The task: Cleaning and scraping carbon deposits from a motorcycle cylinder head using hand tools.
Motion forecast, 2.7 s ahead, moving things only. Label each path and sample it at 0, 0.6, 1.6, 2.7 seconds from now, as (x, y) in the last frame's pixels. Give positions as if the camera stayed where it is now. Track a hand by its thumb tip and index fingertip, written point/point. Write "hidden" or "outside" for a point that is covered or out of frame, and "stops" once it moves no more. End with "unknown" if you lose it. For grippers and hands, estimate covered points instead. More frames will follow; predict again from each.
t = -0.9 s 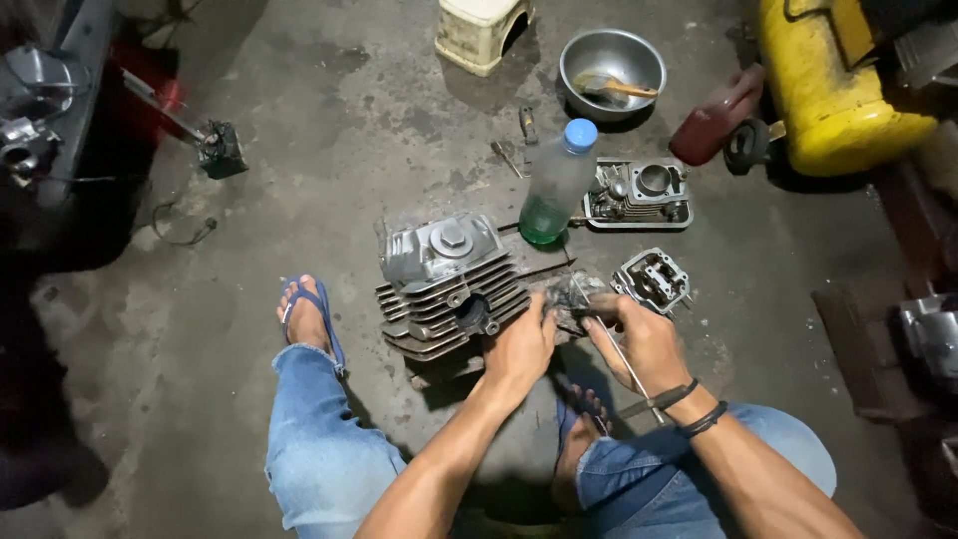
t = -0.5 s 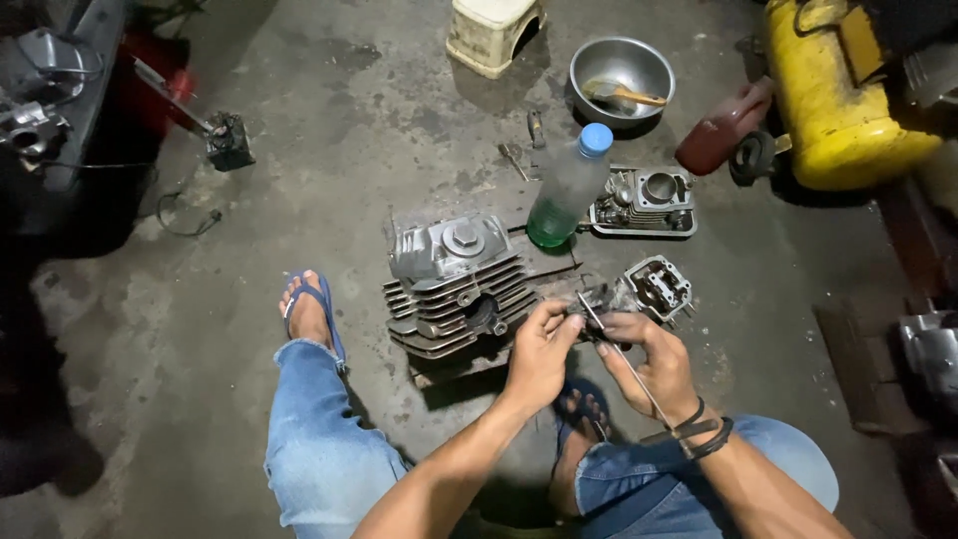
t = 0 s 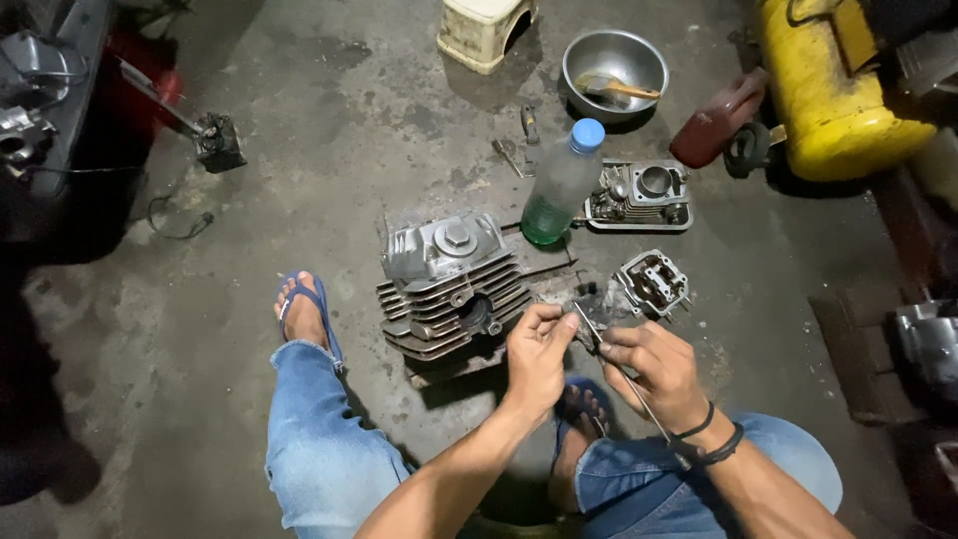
thin metal T-handle scraper tool: (624, 374) (660, 377) (705, 333) (678, 301)
dirty gray rag: (600, 320) (599, 328) (618, 331) (612, 318)
left hand: (574, 318)/(568, 314) (572, 321)/(564, 316) (575, 326)/(579, 343) (580, 363)/(575, 350)
right hand: (600, 358)/(601, 349) (631, 360)/(636, 356) (666, 304)/(678, 302) (638, 281)/(653, 278)

